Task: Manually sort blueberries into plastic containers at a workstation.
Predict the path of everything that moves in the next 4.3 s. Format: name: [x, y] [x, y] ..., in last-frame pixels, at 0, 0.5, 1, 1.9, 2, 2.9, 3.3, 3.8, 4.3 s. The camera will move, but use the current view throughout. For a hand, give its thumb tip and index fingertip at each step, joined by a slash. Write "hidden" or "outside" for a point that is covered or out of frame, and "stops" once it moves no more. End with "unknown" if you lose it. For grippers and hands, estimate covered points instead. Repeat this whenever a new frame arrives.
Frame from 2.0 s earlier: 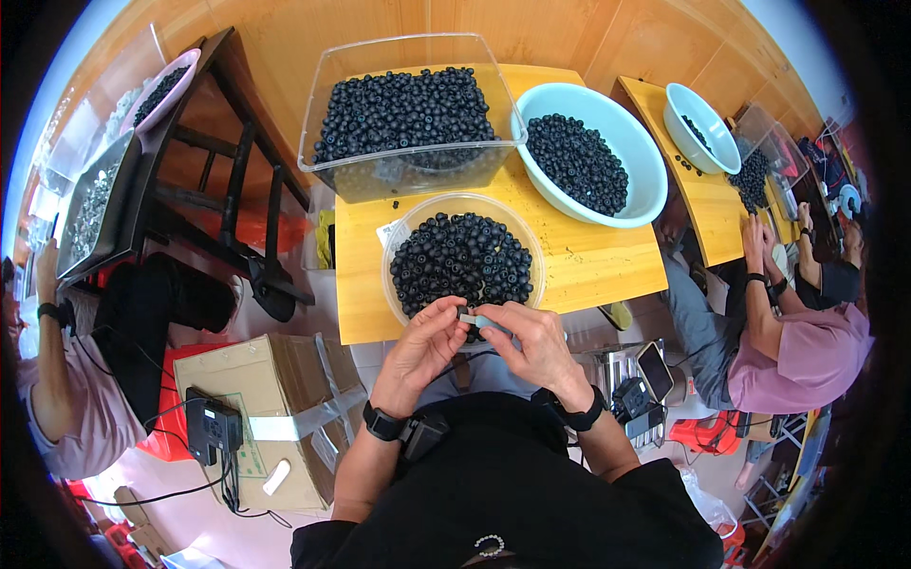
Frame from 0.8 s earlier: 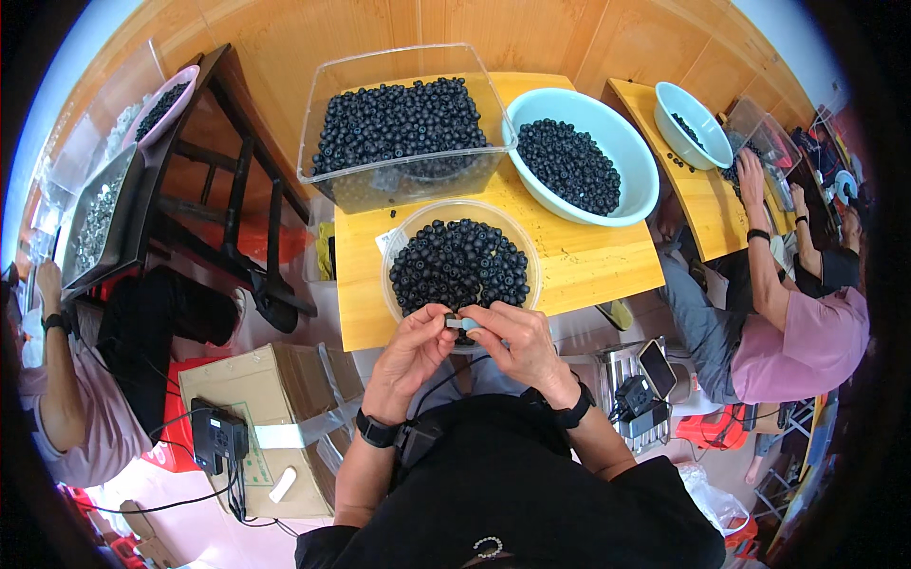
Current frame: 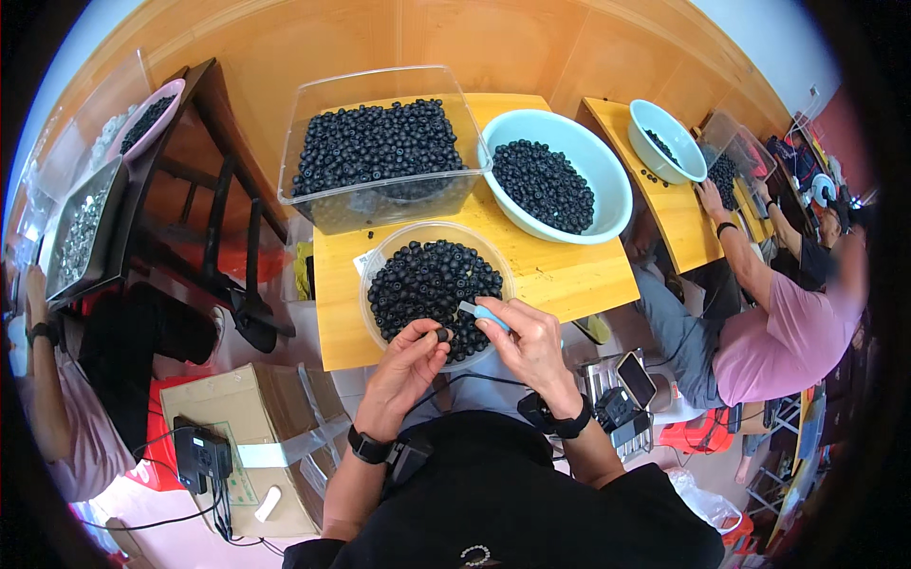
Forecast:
small blue-handled knife: [484, 314] [469, 345] [475, 335] [558, 239] [522, 280] [504, 318] [467, 347] [466, 351] [489, 310]
dark round berry: hidden hidden hidden hidden hidden [441, 331] [448, 338] [450, 343] [457, 373]
left hand: [430, 335]/[434, 325] [434, 332]/[440, 322] [437, 344]/[443, 332] [404, 331]/[404, 319] [417, 332]/[416, 320] [438, 335]/[436, 321] [436, 342]/[442, 326] [437, 343]/[442, 332] [442, 363]/[445, 353]
right hand: [482, 325]/[484, 304] [470, 353]/[466, 333] [472, 346]/[468, 326] [546, 245]/[553, 225] [521, 282]/[521, 269] [499, 325]/[494, 309] [473, 354]/[470, 339] [471, 360]/[470, 344] [488, 326]/[487, 315]

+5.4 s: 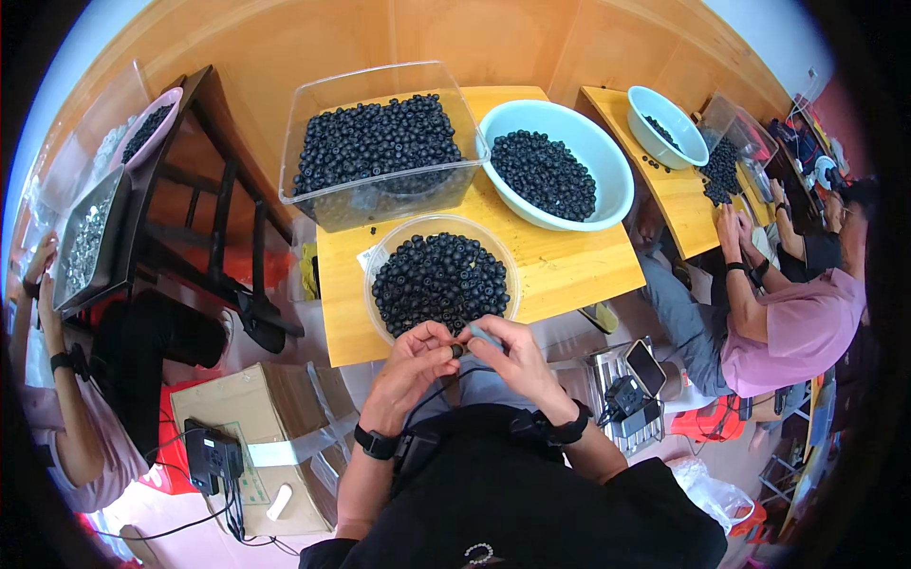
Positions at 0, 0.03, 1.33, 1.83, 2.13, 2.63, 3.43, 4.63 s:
small blue-handled knife: [480, 333] [478, 334] [495, 326] [480, 348] [499, 320] [553, 254] [516, 310] [467, 340]
dark round berry: [457, 350] [456, 349] [446, 351] [458, 370] hidden hidden hidden hidden
left hand: [450, 353]/[447, 340] [448, 351]/[445, 338] [439, 353]/[435, 337] [448, 370]/[444, 349] [447, 353]/[443, 331] [440, 340]/[438, 326] [439, 321]/[448, 311] [439, 334]/[443, 324]
right hand: [468, 348]/[465, 346] [469, 346]/[468, 344] [486, 332]/[487, 328] [458, 371]/[455, 360] [479, 339]/[479, 326] [533, 257]/[529, 247] [498, 314]/[493, 309] [469, 346]/[469, 333]

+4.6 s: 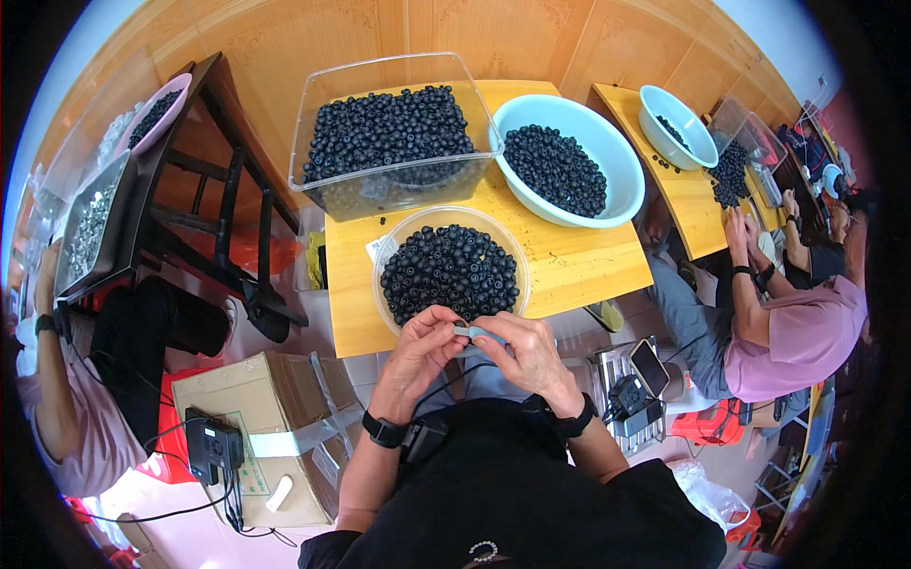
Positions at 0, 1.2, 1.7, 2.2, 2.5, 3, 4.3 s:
small blue-handled knife: [477, 333] [476, 336] [499, 316] [515, 281] [573, 233] [541, 299] [483, 325]
left hand: [448, 326]/[452, 316] [449, 328]/[451, 317] [450, 340]/[454, 328] [447, 333]/[447, 315] [436, 327]/[436, 316] [482, 324]/[493, 313] [453, 317]/[459, 307]
right hand: [479, 339]/[479, 326] [481, 343]/[480, 327] [494, 327]/[495, 313] [509, 286]/[508, 264] [556, 230]/[563, 208] [527, 299]/[525, 293] [483, 334]/[485, 322]

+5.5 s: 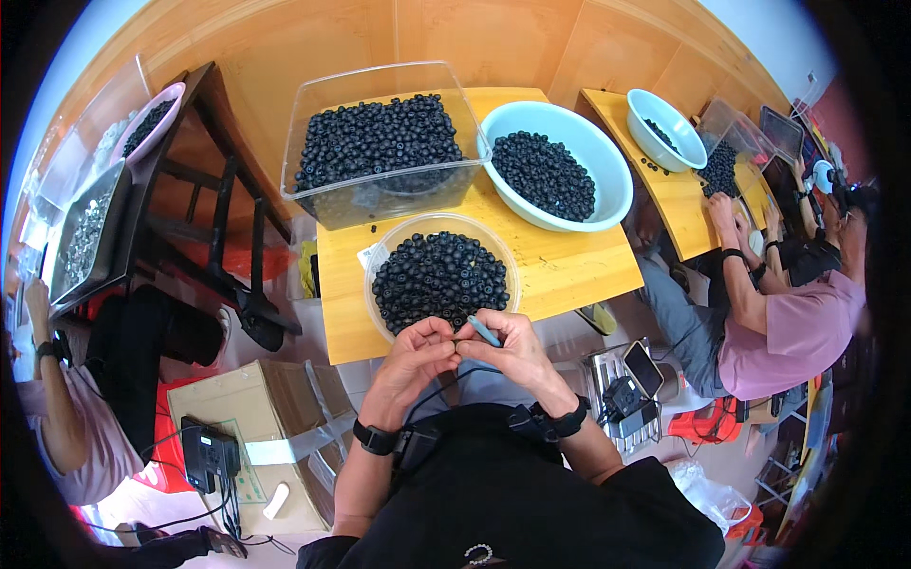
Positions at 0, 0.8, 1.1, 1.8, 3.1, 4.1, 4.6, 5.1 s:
small blue-handled knife: [483, 330] [604, 211] [537, 293] [528, 302] [469, 339] [464, 340] [465, 341] [493, 301]
dark round berry: hidden hidden hidden [486, 338] [452, 330] [448, 332] [449, 333] [451, 349]
left hand: [448, 344]/[447, 332] [441, 329]/[441, 320] [471, 337]/[472, 327] [489, 347]/[491, 328] [439, 332]/[445, 321] [436, 335]/[441, 323] [436, 336]/[441, 324] [439, 348]/[445, 338]
right hand: [460, 348]/[461, 342] [572, 207]/[578, 188] [521, 292]/[522, 285] [511, 302]/[509, 298] [470, 346]/[470, 333] [472, 349]/[469, 334] [471, 347]/[470, 334] [492, 309]/[493, 303]

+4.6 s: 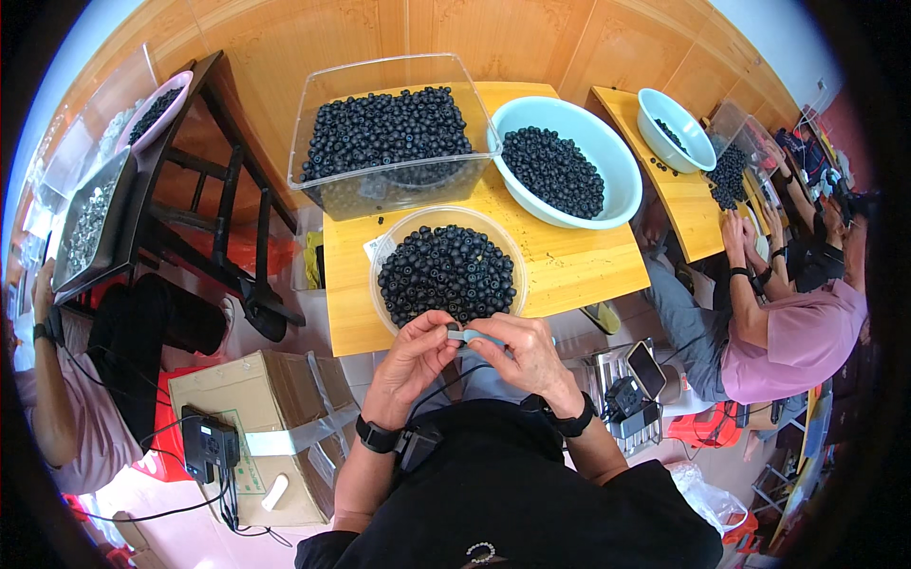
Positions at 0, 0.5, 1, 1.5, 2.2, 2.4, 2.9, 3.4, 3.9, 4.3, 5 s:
small blue-handled knife: [470, 336] [499, 296] [468, 339] [466, 335] [556, 212] [574, 188] [523, 289] [520, 298] [479, 309] [476, 331] [470, 318]
left hand: [441, 330]/[447, 318] [444, 342]/[450, 333] [438, 353]/[440, 334] [436, 352]/[437, 334] [429, 326]/[425, 315] [421, 320]/[419, 309] [444, 295]/[448, 279] [434, 319]/[440, 302] [421, 322]/[425, 307] [439, 320]/[444, 303] [441, 323]/[446, 315]
right hand: [476, 342]/[475, 329] [498, 304]/[499, 299] [448, 353]/[453, 344] [449, 351]/[447, 348] [536, 222]/[538, 208] [553, 191]/[558, 172] [510, 290]/[508, 288] [509, 301]/[511, 294] [481, 314]/[481, 304] [480, 338]/[481, 325] [478, 328]/[476, 316]

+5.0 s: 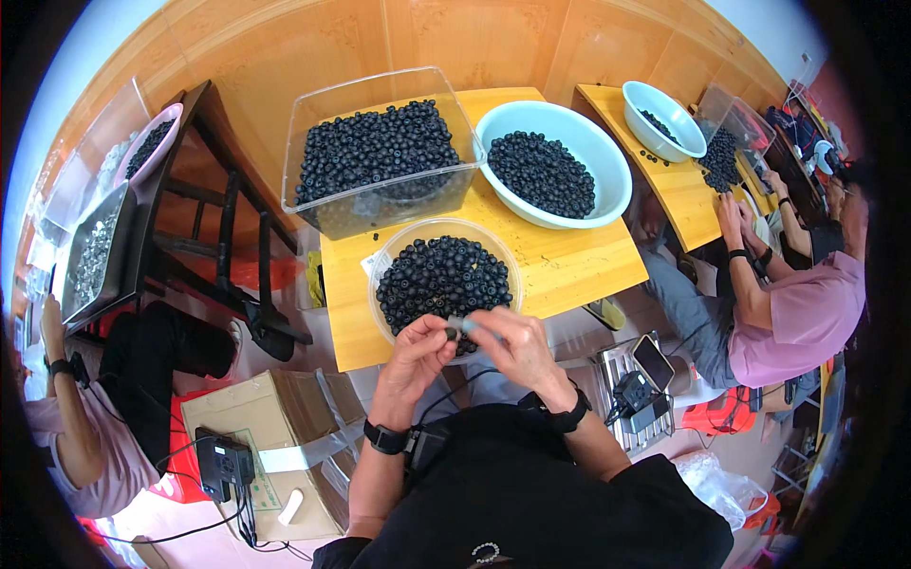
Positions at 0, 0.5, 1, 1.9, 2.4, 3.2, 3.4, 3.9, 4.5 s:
small blue-handled knife: [468, 326] [474, 341] [471, 343] [489, 320] [483, 341] [585, 201] [540, 266] [529, 302] [483, 319]
left hand: [440, 333]/[444, 325] [442, 335]/[447, 323] [442, 337]/[446, 324] [444, 346]/[447, 324] [456, 361]/[456, 335] [415, 332]/[412, 321] [432, 325]/[431, 314] [447, 315]/[444, 305] [439, 325]/[443, 313]
right hand: [477, 335]/[474, 323] [480, 348]/[478, 333] [476, 350]/[474, 335] [485, 330]/[484, 315] [465, 358]/[463, 352] [557, 211]/[557, 188] [526, 270]/[524, 262] [515, 305]/[512, 299] [488, 326]/[485, 314]

